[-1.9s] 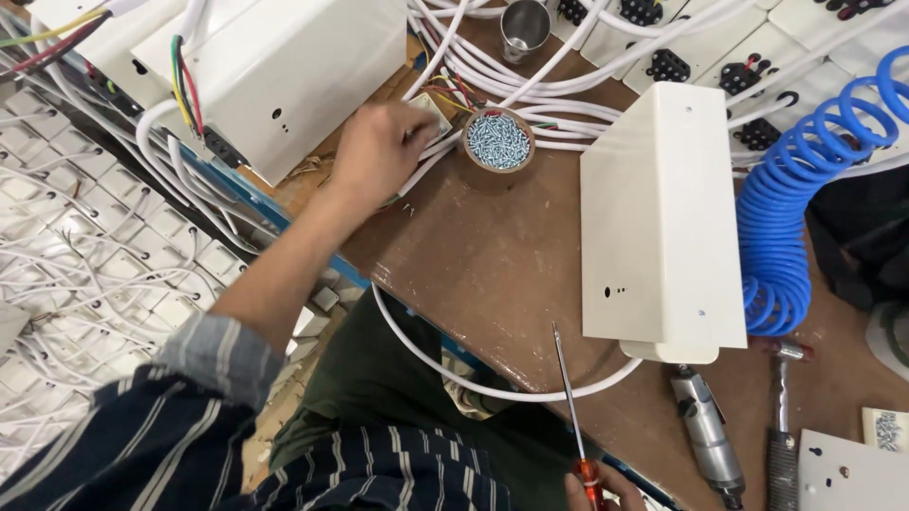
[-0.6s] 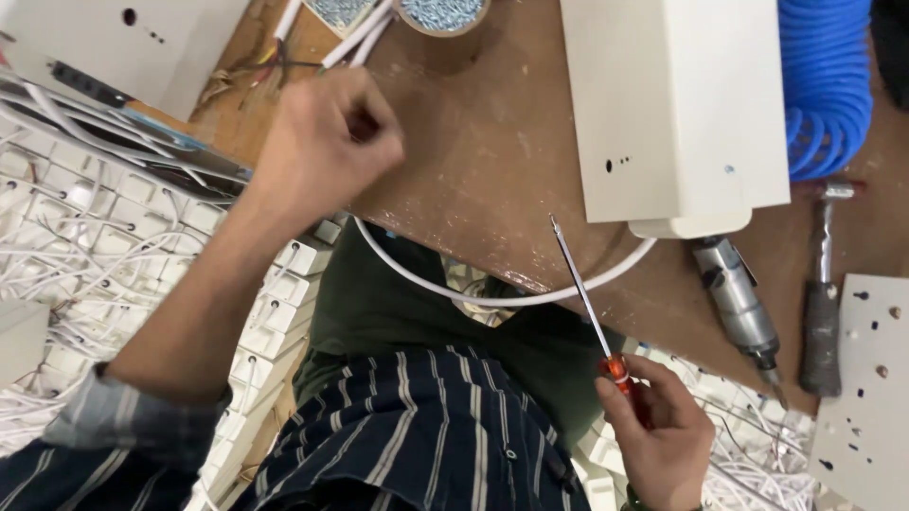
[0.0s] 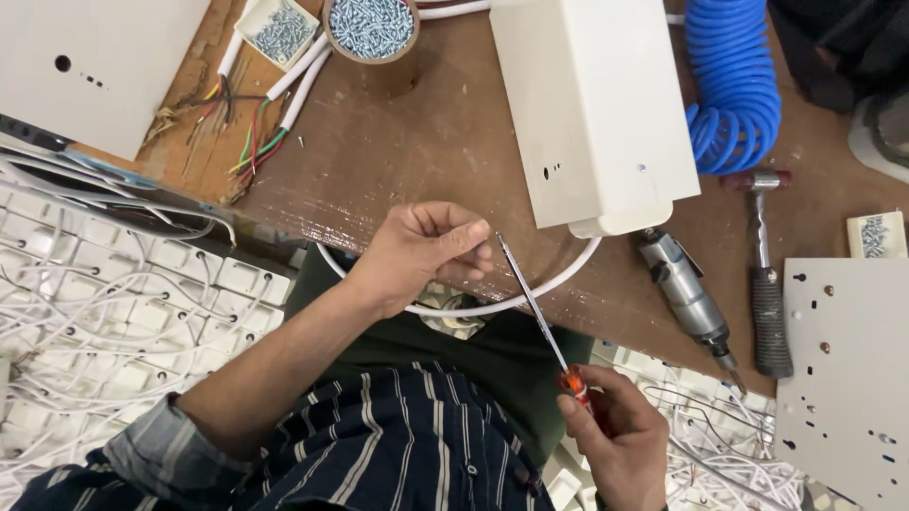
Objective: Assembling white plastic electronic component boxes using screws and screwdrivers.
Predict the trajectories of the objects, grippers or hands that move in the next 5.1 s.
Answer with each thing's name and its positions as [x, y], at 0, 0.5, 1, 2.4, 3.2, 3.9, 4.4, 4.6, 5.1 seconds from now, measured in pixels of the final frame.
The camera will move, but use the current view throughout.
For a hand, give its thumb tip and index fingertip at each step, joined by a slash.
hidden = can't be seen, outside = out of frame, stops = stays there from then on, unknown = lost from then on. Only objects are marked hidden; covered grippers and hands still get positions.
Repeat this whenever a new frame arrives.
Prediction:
red-handled screwdriver: [558, 355] [561, 361] [585, 379] [625, 380] [609, 388] [598, 380] [594, 377] [599, 375] [615, 378]
small silver screw: [491, 233] [499, 244] [538, 264] [586, 265] [591, 262] [582, 259] stops
left hand: [476, 229]/[485, 239] [489, 227]/[495, 240] [536, 251]/[538, 257] [573, 286]/[594, 251] [578, 285]/[603, 278] [586, 284]/[600, 294] [588, 285]/[597, 297] [589, 282]/[594, 292] [590, 283]/[596, 288]
right hand: [564, 405]/[577, 375] [564, 405]/[579, 377] [580, 418]/[606, 392] [617, 424]/[638, 397] [621, 419]/[597, 400] [629, 420]/[582, 416] [626, 416]/[580, 414] [619, 413]/[588, 413] [626, 422]/[617, 413]

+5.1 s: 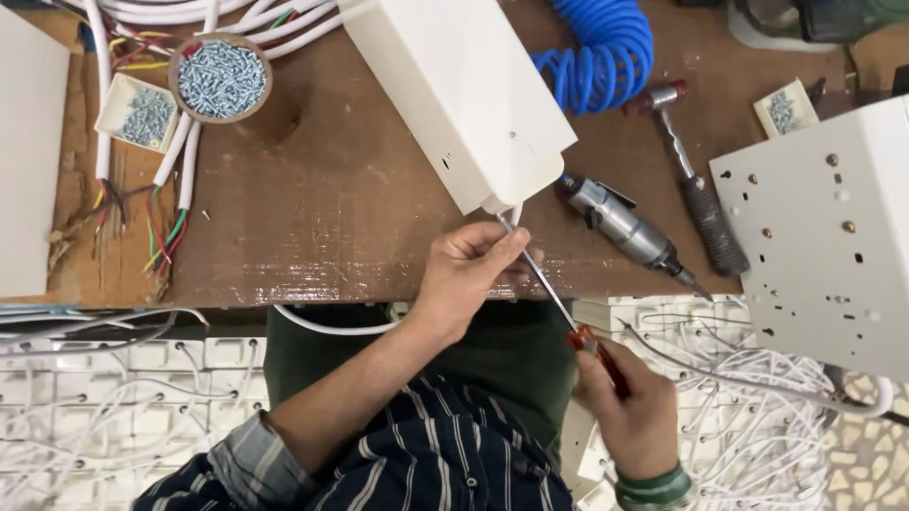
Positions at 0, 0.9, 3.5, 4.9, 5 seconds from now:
white box with power cable: [454, 82] [454, 82] [444, 70] [441, 58] [440, 63]
red-handled screwdriver: [570, 319] [554, 332] [548, 329] [609, 301] [611, 302]
left hand: [518, 239]/[528, 241] [514, 246]/[525, 253] outside outside outside
right hand: [588, 357]/[585, 351] [584, 370]/[578, 356] [585, 349]/[573, 350] [643, 331]/[650, 311] [649, 329]/[647, 314]

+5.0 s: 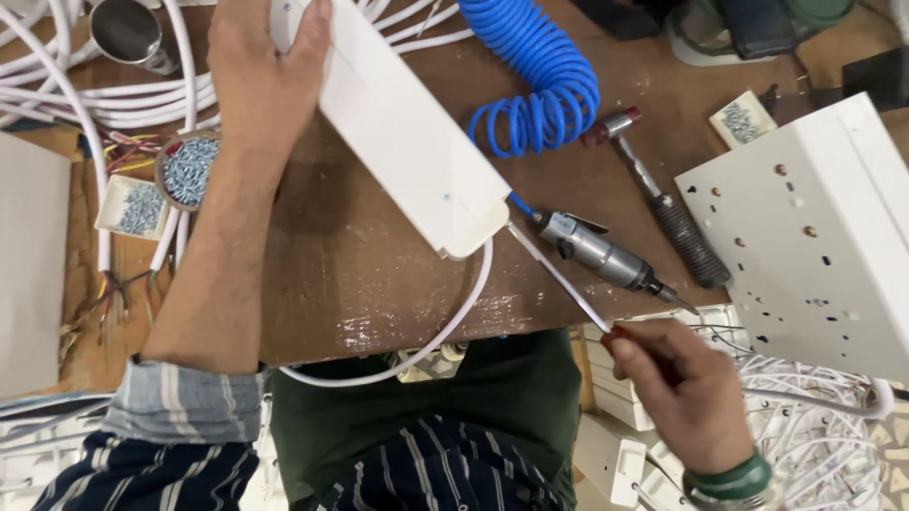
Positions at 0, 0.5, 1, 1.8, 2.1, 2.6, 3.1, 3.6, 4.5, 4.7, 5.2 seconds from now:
white box with power cable: [395, 125] [393, 113] [399, 108] [400, 111] [374, 104] [336, 106] [432, 262] [745, 493] [575, 373] [583, 361] [580, 363]
red-handled screwdriver: [598, 321] [592, 301] [622, 212] [618, 194] stops
left hand: [318, 12]/outside [314, 10]/outside [315, 8]/outside [311, 0]/outside outside outside [395, 143]/[453, 151] [683, 332]/[677, 353] [370, 352]/[385, 337] [378, 349]/[391, 336] [379, 381]/[392, 355]
right hand: [624, 347]/[622, 331] [631, 324]/[607, 330] [630, 240]/[649, 226] [485, 214]/[472, 240] [474, 248]/[497, 222] [422, 269]/[473, 242] [623, 444]/[631, 396] outside [658, 424]/[654, 425] [669, 398]/[662, 399] [662, 381]/[668, 373]

